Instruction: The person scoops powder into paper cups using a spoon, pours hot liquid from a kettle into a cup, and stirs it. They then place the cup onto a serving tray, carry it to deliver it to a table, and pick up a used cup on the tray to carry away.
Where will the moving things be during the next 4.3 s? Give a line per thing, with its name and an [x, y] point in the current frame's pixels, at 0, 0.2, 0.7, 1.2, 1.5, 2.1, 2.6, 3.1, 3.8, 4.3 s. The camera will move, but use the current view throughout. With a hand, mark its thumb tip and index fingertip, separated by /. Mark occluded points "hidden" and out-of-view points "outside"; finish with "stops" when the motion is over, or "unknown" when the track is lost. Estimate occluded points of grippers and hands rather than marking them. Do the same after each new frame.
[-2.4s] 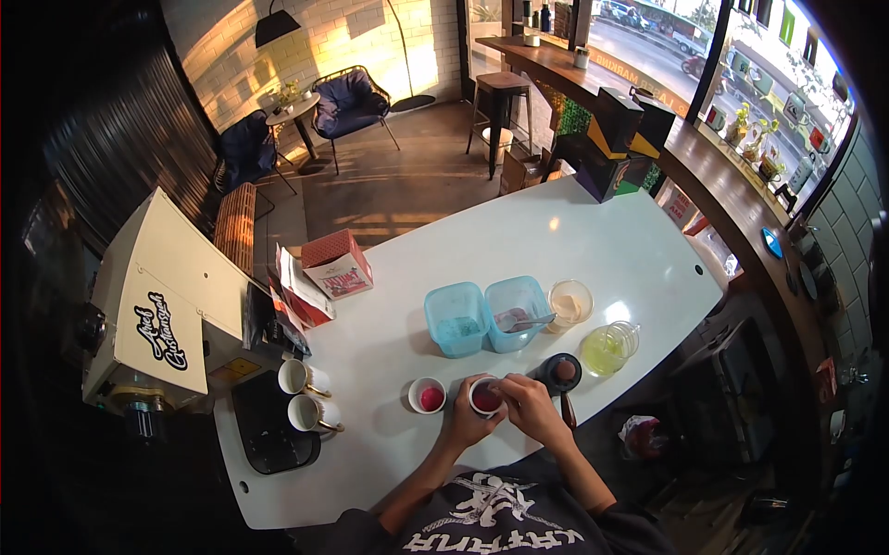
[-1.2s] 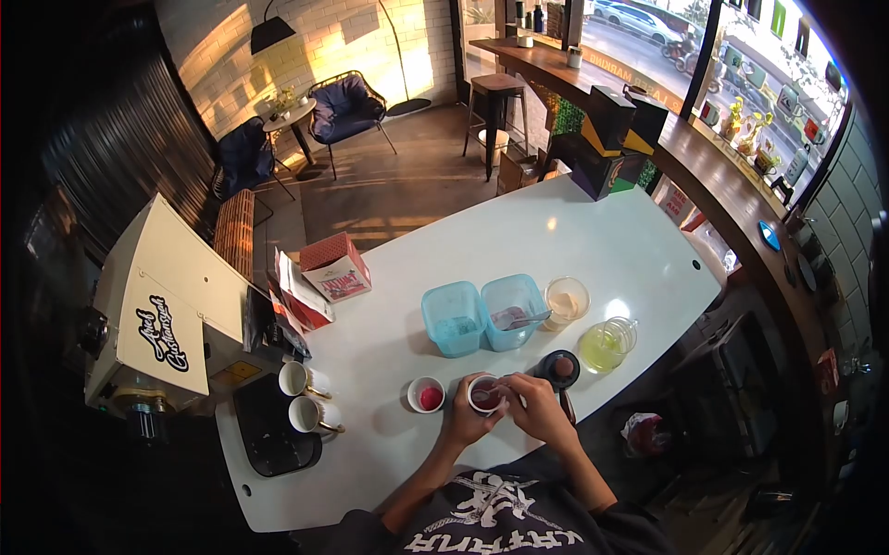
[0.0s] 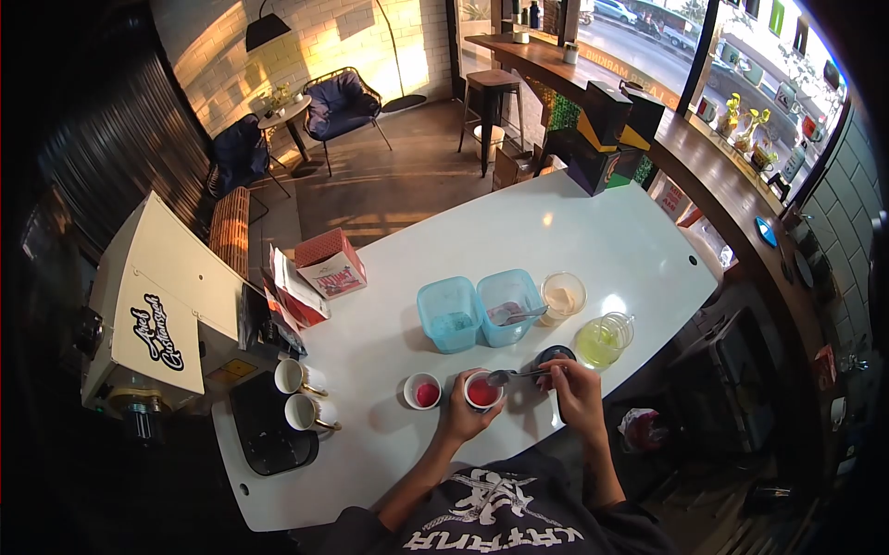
metal spoon: [514, 375] [530, 369] [542, 371] [543, 374] [541, 375] [538, 375] [540, 372] [544, 370] [548, 371] [552, 371]
right hand: [550, 370]/[541, 368] [572, 362]/[562, 362] [583, 368]/[573, 367] [582, 372]/[573, 371] [580, 378]/[573, 376] [574, 379]/[570, 377] [573, 380]/[570, 380] [575, 381]/[574, 382] [579, 378]/[576, 376] [593, 373]/[608, 373]

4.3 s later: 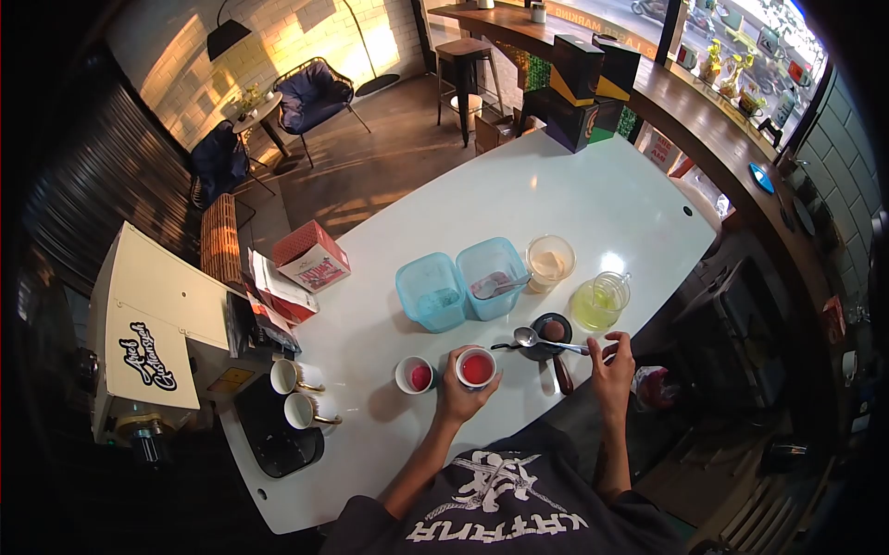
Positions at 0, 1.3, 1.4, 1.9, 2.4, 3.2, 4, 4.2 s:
teal paper cup with white interior: [475, 368] [479, 371] [479, 371] [485, 381] [498, 378] [508, 396] [562, 542] outside
left hand: [500, 374]/[474, 349] [443, 369]/[465, 342] [442, 369]/[468, 343] [432, 371]/[473, 353] [443, 379]/[481, 352] [463, 402]/[489, 364] [548, 524]/[574, 511] [560, 546]/[582, 538]
right hand: [589, 340]/[606, 338] [480, 396]/[498, 352] [474, 396]/[493, 351] [478, 404]/[496, 360] [492, 407]/[511, 351] [498, 426]/[521, 370] [536, 548]/[594, 527] outside

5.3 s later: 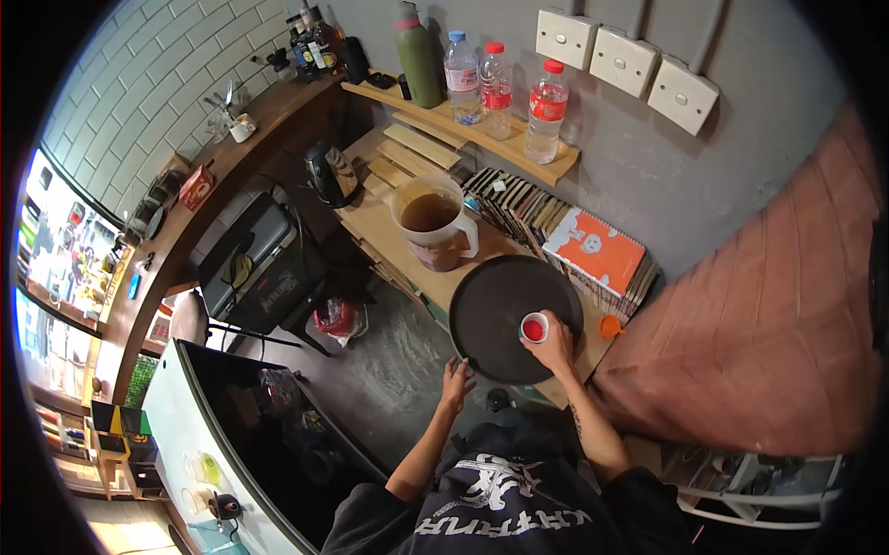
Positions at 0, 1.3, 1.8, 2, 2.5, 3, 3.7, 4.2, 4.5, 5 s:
teal paper cup with white interior: [535, 329] [475, 356] [382, 436] [355, 479] outside outside outside outside outside hidden
round black serving tray: [514, 319] [483, 357] [386, 436] [357, 480] outside outside outside outside outside hidden
left hand: [467, 359]/[458, 358] [419, 378]/[436, 395] [340, 477]/[365, 477] [340, 520]/[361, 516] outside outside outside outside unknown
right hand: [523, 339]/[540, 313] [489, 357]/[492, 318] [419, 357]/[419, 352] [355, 415]/[355, 410] [328, 523]/[334, 522] outside outside outside outside outside

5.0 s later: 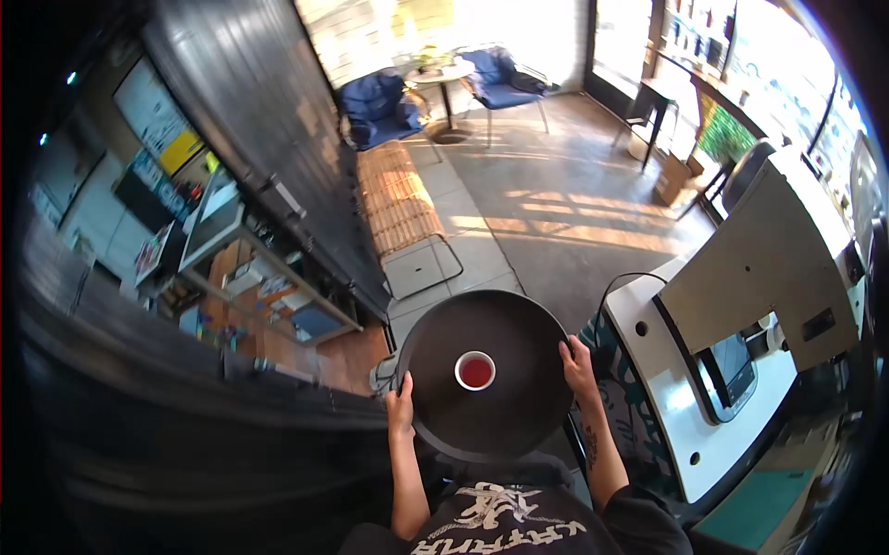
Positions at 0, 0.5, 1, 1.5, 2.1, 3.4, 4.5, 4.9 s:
teal paper cup with white interior: [475, 370] [486, 235] [502, 155] [488, 110] [460, 81] [419, 71] stops
round black serving tray: [486, 375] [506, 233] [512, 152] [491, 105] [466, 75] [423, 65] stops
white mug with gold handle: hidden [442, 70] [442, 70] [442, 70] [442, 70] [443, 72] [458, 69] [450, 52]
left hand: [406, 374]/[413, 373] [439, 214]/[443, 227] [463, 142]/[469, 150] [451, 108]/[455, 116] [437, 94]/[436, 99] [413, 63]/[413, 71] stops
right hand: [560, 343]/[559, 348] [570, 225]/[569, 231] [560, 147]/[559, 153] [534, 95]/[533, 102] [492, 54]/[489, 59] [440, 76]/[442, 70] [456, 72]/[457, 66] [449, 52]/[449, 46]

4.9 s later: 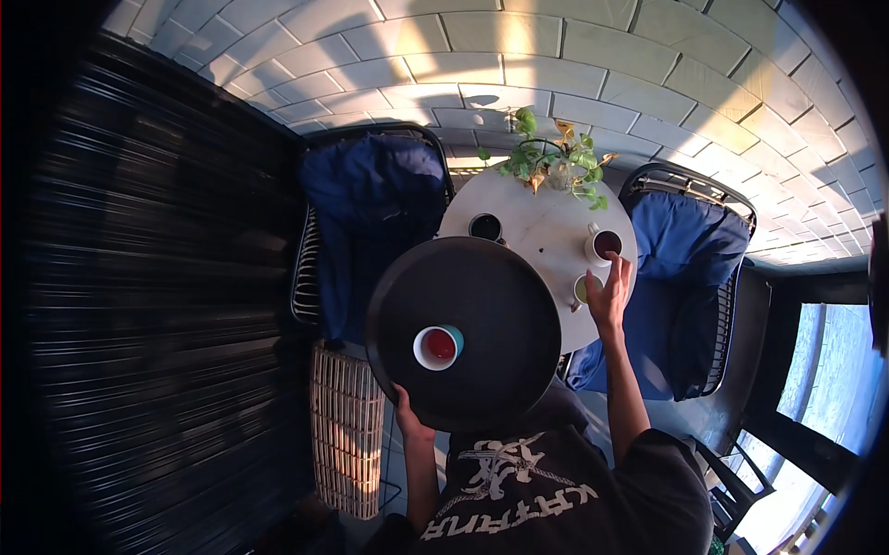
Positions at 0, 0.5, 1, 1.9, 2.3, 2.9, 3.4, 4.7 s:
teal paper cup with white interior: [438, 347] [451, 347] [479, 339] [529, 296] stops
round black serving tray: [464, 334] [474, 334] [473, 335] [442, 353] [445, 351] [448, 353] [451, 355] [647, 538]
white mug with gold handle: [585, 290] [585, 290] [585, 290] [585, 290] [585, 290] [589, 290] [597, 306] outside
left hand: [396, 384]/[407, 371] [404, 385]/[418, 370] [402, 382]/[415, 368] [382, 400]/[395, 393] [385, 398]/[398, 388] unknown
right hand: [588, 276]/[609, 250] [465, 378]/[457, 303] [474, 361]/[474, 312] [513, 302]/[535, 281] [519, 303]/[538, 280] [566, 300]/[609, 276] [581, 318]/[609, 288] outside

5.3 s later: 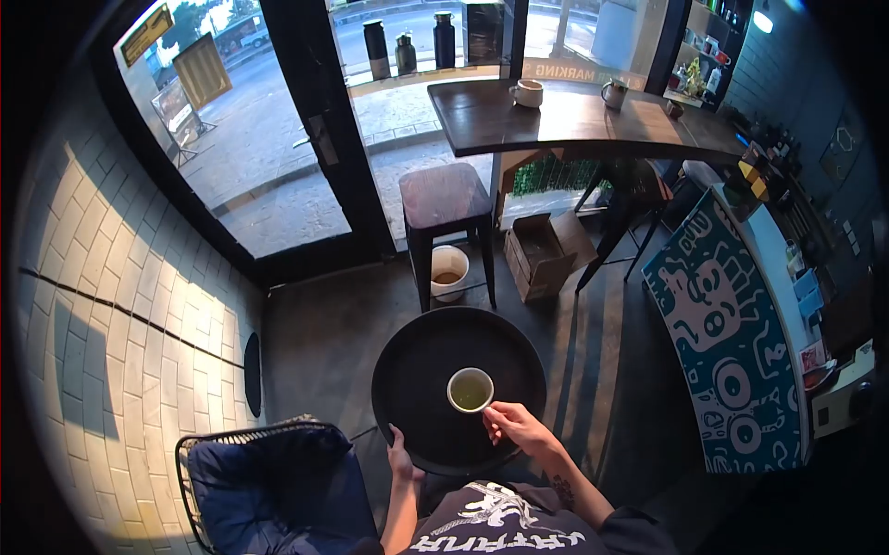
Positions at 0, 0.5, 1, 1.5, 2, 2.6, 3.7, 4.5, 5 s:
round black serving tray: [458, 391] [392, 345] [427, 371] [460, 353] [448, 360] [489, 318] [693, 528] [755, 551] [796, 516]
white mug with gold handle: [469, 390] [484, 270] [460, 268] [461, 264] [462, 261] [504, 285] [697, 525] [755, 551] [797, 515]
left hand: [392, 426]/[400, 421] [343, 375]/[349, 377] [402, 408]/[408, 410] [438, 388]/[447, 394] [422, 395]/[433, 402] [433, 319]/[443, 333] [685, 479]/[674, 482] [774, 514]/[767, 521] [806, 489]/[797, 493]
right hand: [487, 408]/[484, 423] [493, 285]/[493, 296] [464, 274]/[465, 280] [462, 262]/[464, 264] [465, 262]/[466, 267] [515, 297]/[514, 309] outside outside unknown

